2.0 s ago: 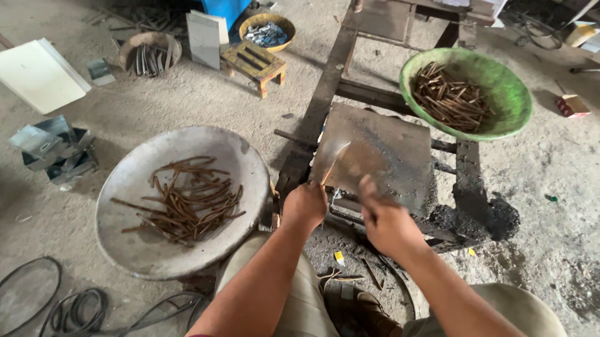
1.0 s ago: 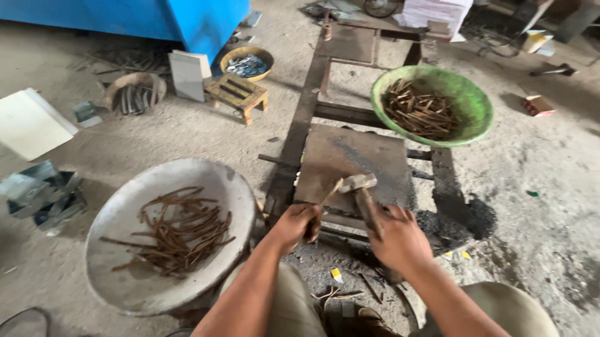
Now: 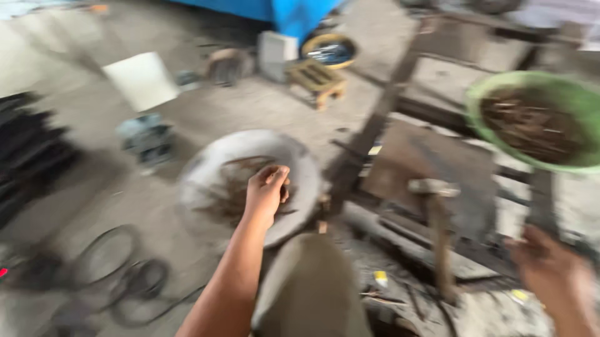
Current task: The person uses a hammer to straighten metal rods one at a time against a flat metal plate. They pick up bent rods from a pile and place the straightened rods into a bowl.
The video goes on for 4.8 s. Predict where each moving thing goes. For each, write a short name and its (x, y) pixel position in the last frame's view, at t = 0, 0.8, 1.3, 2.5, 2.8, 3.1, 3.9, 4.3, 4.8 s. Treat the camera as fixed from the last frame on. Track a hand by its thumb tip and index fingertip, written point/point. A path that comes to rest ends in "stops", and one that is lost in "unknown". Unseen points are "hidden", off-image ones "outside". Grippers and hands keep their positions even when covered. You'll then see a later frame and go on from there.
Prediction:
wooden-handled hammer: (439, 227) (439, 227) (439, 227) (441, 235) (470, 206) outside outside (556, 167) (418, 195)
rusty metal rod: hidden hidden (306, 194) (375, 192) (378, 190) stops
left hand: (285, 170)/(287, 176) (269, 203)/(277, 195) (307, 184)/(300, 186) (369, 202)/(362, 208) (370, 203)/(365, 207) (371, 203)/(366, 208) (371, 202)/(366, 207) (372, 203)/(366, 210) (367, 207)/(365, 210)
right hand: (511, 253)/(522, 238) (484, 253)/(491, 239) (473, 255)/(477, 235) (432, 251)/(432, 244) (459, 253)/(471, 247) (469, 233)/(483, 230) (453, 224)/(471, 216) (506, 226)/(519, 231) (425, 241)/(430, 232)

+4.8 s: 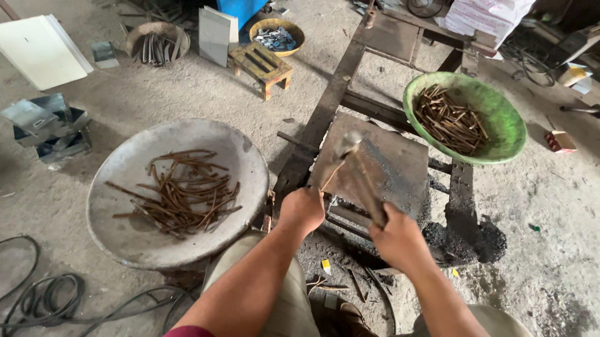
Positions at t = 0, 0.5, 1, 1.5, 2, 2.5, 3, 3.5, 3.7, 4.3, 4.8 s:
wooden-handled hammer: (366, 184) (430, 160) (411, 152) (387, 172) (362, 204) (392, 208) (367, 194) (388, 214) (389, 196) (379, 211) (378, 212)
rusty metal rod: (329, 179) (328, 180) (329, 182) (328, 181) (327, 186) (332, 183) (331, 182) (325, 183) (327, 180) (323, 187) (355, 237)
left hand: (317, 198)/(315, 201) (317, 204)/(313, 207) (321, 203)/(317, 209) (321, 196)/(314, 203) (322, 196)/(315, 202) (321, 195)/(316, 202) (325, 194)/(317, 202) (320, 193)/(318, 202) (321, 192)/(320, 202) (321, 194)/(314, 200) (347, 243)/(339, 249)
right hand: (373, 228)/(377, 219) (406, 199)/(421, 189) (402, 206)/(410, 197) (384, 227)/(387, 225) (371, 250)/(378, 245) (383, 246)/(387, 252) (378, 240)/(388, 228) (386, 245)/(387, 248) (388, 241)/(396, 242) (375, 242)/(380, 246) (371, 247)/(364, 229)

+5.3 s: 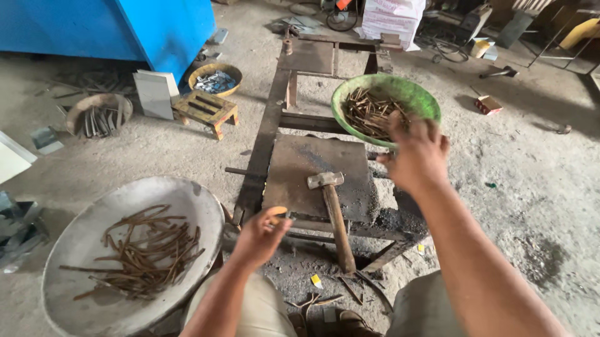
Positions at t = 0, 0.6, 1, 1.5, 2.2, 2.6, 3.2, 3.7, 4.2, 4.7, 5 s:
wooden-handled hammer: (335, 213) (335, 213) (335, 213) (335, 213) (335, 213) (328, 212) (333, 188) (300, 215) (344, 178) (418, 183) (299, 205)
rusty metal rod: hidden hidden hidden hidden (242, 213) (267, 204) (271, 203) (272, 211) (270, 201) (273, 200) (273, 205)
left hand: (288, 224)/(284, 213) (83, 273)/(87, 270) (144, 292)/(146, 281) (144, 284)/(145, 278) (233, 233)/(236, 227) (265, 218)/(263, 218) (268, 218)/(264, 223) stops
right hand: (381, 162)/(388, 115) (364, 226)/(370, 212) (356, 238)/(361, 220) (348, 240)/(351, 223) (330, 239)/(335, 217) (331, 244)/(345, 212) (341, 229)/(349, 192) (319, 242)/(311, 208) (329, 224)/(329, 207) (362, 204)/(372, 202) (315, 238)/(309, 201)

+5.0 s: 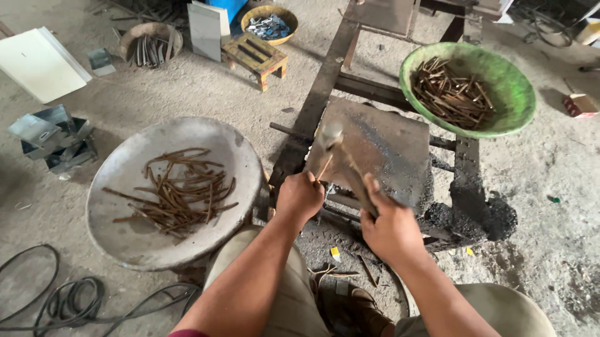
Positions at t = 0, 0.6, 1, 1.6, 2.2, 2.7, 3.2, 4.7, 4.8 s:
wooden-handled hammer: (354, 176) (363, 171) (370, 160) (405, 148) (374, 178) (383, 186) (383, 186) (385, 188) (388, 187)
rusty metal rod: (322, 169) (325, 169) (325, 168) (323, 165) (322, 168) (359, 212) hidden hidden hidden
left hand: (319, 182)/(312, 184) (318, 185)/(312, 186) (320, 185)/(312, 189) (317, 180)/(313, 184) (319, 185)/(316, 187) (346, 202)/(341, 211) (259, 176)/(260, 175) (296, 173)/(294, 174) (304, 174)/(302, 176)
right hand: (366, 215)/(367, 174) (374, 207)/(380, 169) (377, 207)/(380, 170) (395, 192)/(418, 161) (373, 210)/(384, 188) (386, 226)/(371, 212) (433, 193)/(449, 177) (385, 221)/(395, 190) (387, 222)/(396, 193)

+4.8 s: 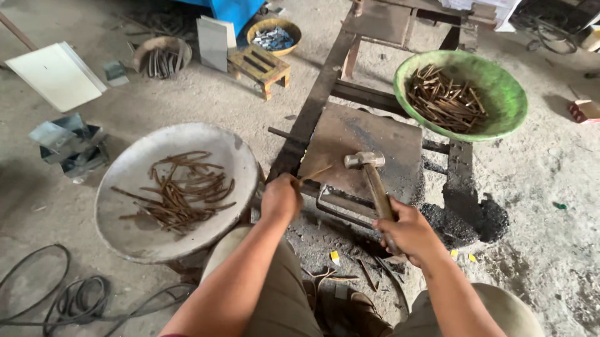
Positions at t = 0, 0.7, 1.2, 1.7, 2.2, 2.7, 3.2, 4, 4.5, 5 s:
wooden-handled hammer: (378, 194) (459, 140) (387, 156) (340, 185) (368, 198) stops
rusty metal rod: hidden hidden hidden hidden hidden hidden hidden (231, 192) (237, 190) (338, 227)
left hand: (297, 181)/(296, 183) (307, 183)/(303, 185) (307, 183)/(302, 185) (307, 183)/(303, 183) (308, 186)/(305, 185) (330, 214)/(328, 212) (214, 185)/(214, 184) (225, 210)/(235, 199) (226, 183)/(225, 175) (329, 207)/(334, 200)
right hand: (376, 226)/(386, 199) (398, 194)/(408, 184) (380, 200)/(397, 166) (351, 219)/(352, 187) (367, 228)/(377, 203) (400, 213)/(389, 209) (407, 210)/(420, 195) (408, 215)/(416, 197) (400, 213)/(407, 194) (340, 230)/(343, 194)

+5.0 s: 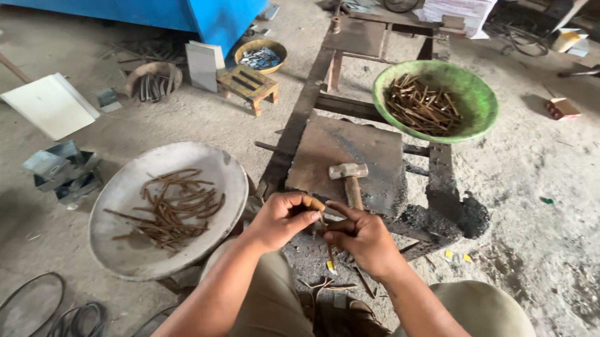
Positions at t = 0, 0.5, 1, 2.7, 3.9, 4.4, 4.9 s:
wooden-handled hammer: (354, 199) (354, 199) (362, 203) (349, 175) (342, 189) (366, 204) (361, 174)
rusty metal rod: (326, 234) (332, 207) (302, 181) (311, 182) stops
left hand: (317, 215)/(321, 208) (325, 217)/(325, 218) (290, 193)/(292, 195) (305, 197)/(300, 199) (305, 196)/(298, 201) (295, 194)/(295, 200) (301, 196)/(298, 202)
right hand: (328, 237)/(330, 202) (351, 211)/(378, 187) (361, 230)/(377, 202) (360, 205)/(363, 196) (354, 222)/(352, 184) (361, 229)/(371, 202) (358, 215)/(373, 176)

